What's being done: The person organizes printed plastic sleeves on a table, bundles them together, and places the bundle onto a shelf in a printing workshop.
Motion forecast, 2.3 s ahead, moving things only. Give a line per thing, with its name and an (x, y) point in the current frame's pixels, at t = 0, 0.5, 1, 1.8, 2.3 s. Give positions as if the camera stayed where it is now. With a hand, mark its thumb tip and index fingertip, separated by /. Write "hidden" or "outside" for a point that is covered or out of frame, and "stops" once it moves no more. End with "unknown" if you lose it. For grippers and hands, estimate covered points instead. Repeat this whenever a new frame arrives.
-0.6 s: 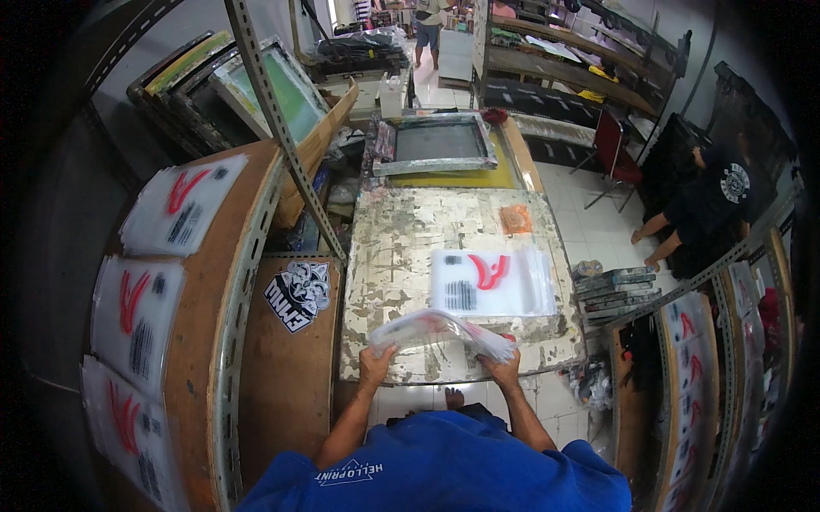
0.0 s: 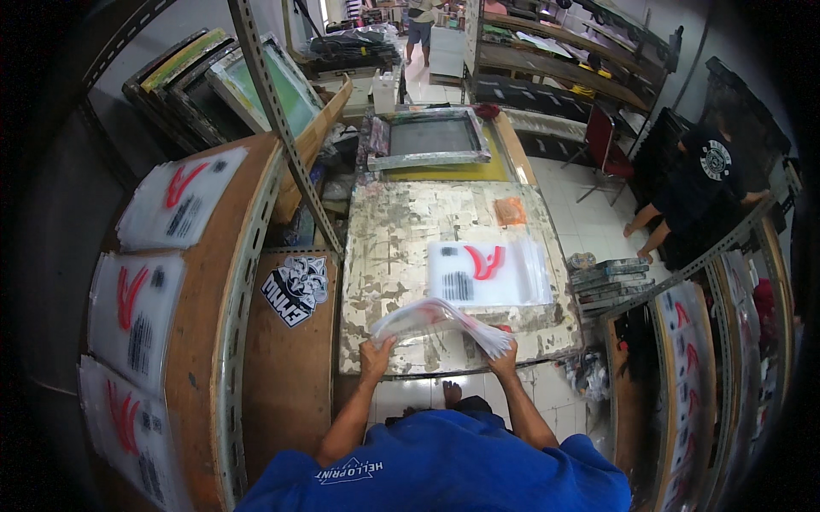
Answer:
stack of clear plastic sleeves with red and black print: (438, 321) (457, 309) (475, 274) stops
left hand: (394, 338)/(387, 339) (406, 323)/(401, 320) (430, 281)/(426, 280) (440, 305)/(437, 280) (443, 310)/(435, 285)
right hand: (479, 344)/(487, 330) (499, 317)/(503, 305) (513, 276)/(518, 270) (509, 280)/(514, 272) (479, 256)/(491, 233)

